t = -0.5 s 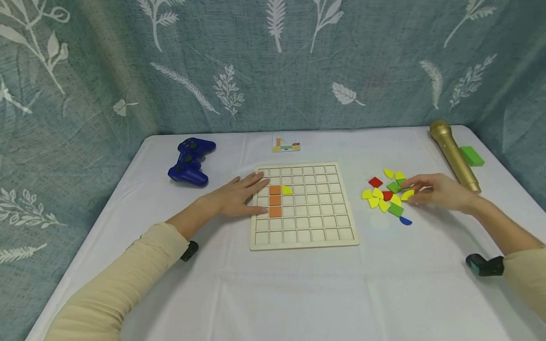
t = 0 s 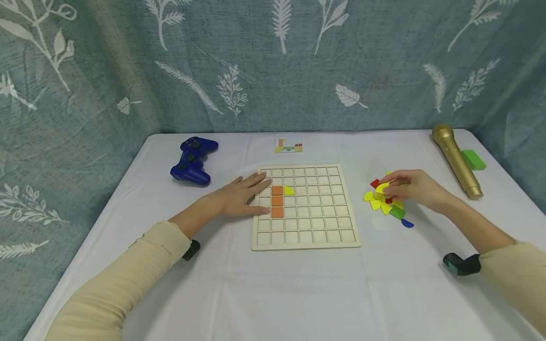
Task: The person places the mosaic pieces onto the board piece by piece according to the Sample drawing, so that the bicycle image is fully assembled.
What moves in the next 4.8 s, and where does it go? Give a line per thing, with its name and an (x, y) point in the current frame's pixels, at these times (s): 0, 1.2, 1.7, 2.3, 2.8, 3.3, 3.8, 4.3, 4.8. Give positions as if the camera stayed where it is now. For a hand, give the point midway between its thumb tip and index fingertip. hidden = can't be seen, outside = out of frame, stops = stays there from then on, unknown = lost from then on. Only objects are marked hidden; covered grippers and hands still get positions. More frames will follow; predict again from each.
yellow quarter-circle mosaic piece: (382, 189) (283, 219) (268, 223) stops
right hand: (367, 187) (272, 215) (258, 221) (256, 215) (253, 210) (250, 212) (288, 189) (334, 177) (370, 178)

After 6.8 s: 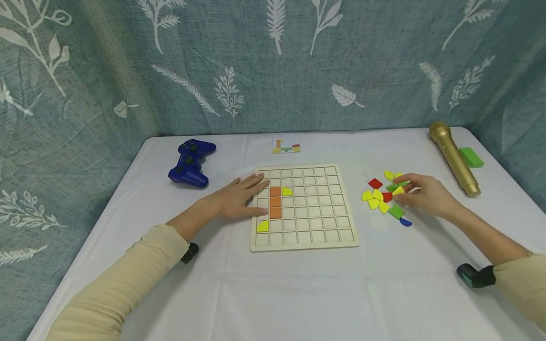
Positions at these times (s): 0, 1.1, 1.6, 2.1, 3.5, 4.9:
yellow quarter-circle mosaic piece: (398, 191) (322, 207) (297, 216) (279, 223) (275, 226) (275, 226)
right hand: (378, 190) (309, 206) (284, 214) (269, 222) (283, 204) (370, 191)

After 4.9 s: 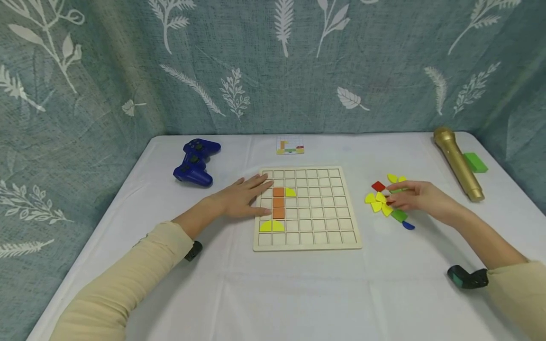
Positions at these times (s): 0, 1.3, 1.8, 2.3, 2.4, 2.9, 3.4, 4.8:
yellow quarter-circle mosaic piece: (386, 210) (388, 209) (376, 198) (338, 209) (329, 214) (301, 222) (275, 235) (264, 237)
right hand: (373, 193) (366, 208) (357, 200) (324, 209) (318, 212) (290, 220) (266, 232) (254, 230)

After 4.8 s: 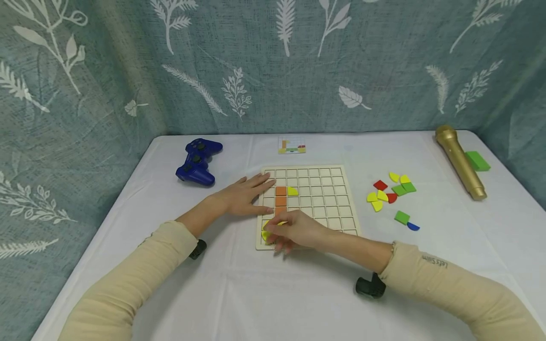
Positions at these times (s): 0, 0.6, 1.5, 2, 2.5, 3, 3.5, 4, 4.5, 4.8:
yellow quarter-circle mosaic piece: (377, 206) (377, 206) (377, 206) (377, 206) (377, 206) (372, 207) (372, 204) (368, 200) (339, 211) (319, 219)
right hand: (256, 229) (264, 222) (336, 188) (364, 188) (370, 191) (357, 197) (354, 200) (352, 200) (326, 209) (307, 217)

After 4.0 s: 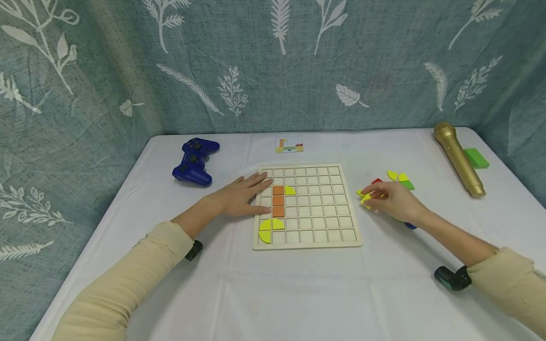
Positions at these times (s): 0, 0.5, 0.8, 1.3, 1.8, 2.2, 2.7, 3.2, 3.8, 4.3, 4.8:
yellow quarter-circle mosaic piece: (365, 199) (337, 211) (316, 219) (289, 230) (281, 234) stops
right hand: (350, 200) (324, 208) (304, 217) (278, 228) (270, 232) (268, 232) (268, 229) (272, 214) (286, 203) (328, 189) (362, 189)

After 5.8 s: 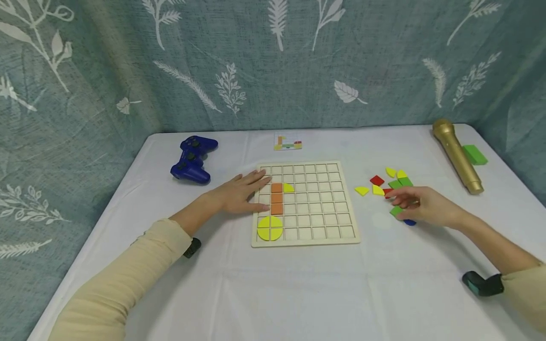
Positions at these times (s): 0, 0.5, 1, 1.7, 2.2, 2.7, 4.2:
green square mosaic piece: (397, 211) (399, 206) (392, 193) (337, 205) (304, 216) (293, 219) (290, 222)
right hand: (375, 206) (378, 203) (376, 191) (325, 203) (294, 212) (282, 215) (325, 192)

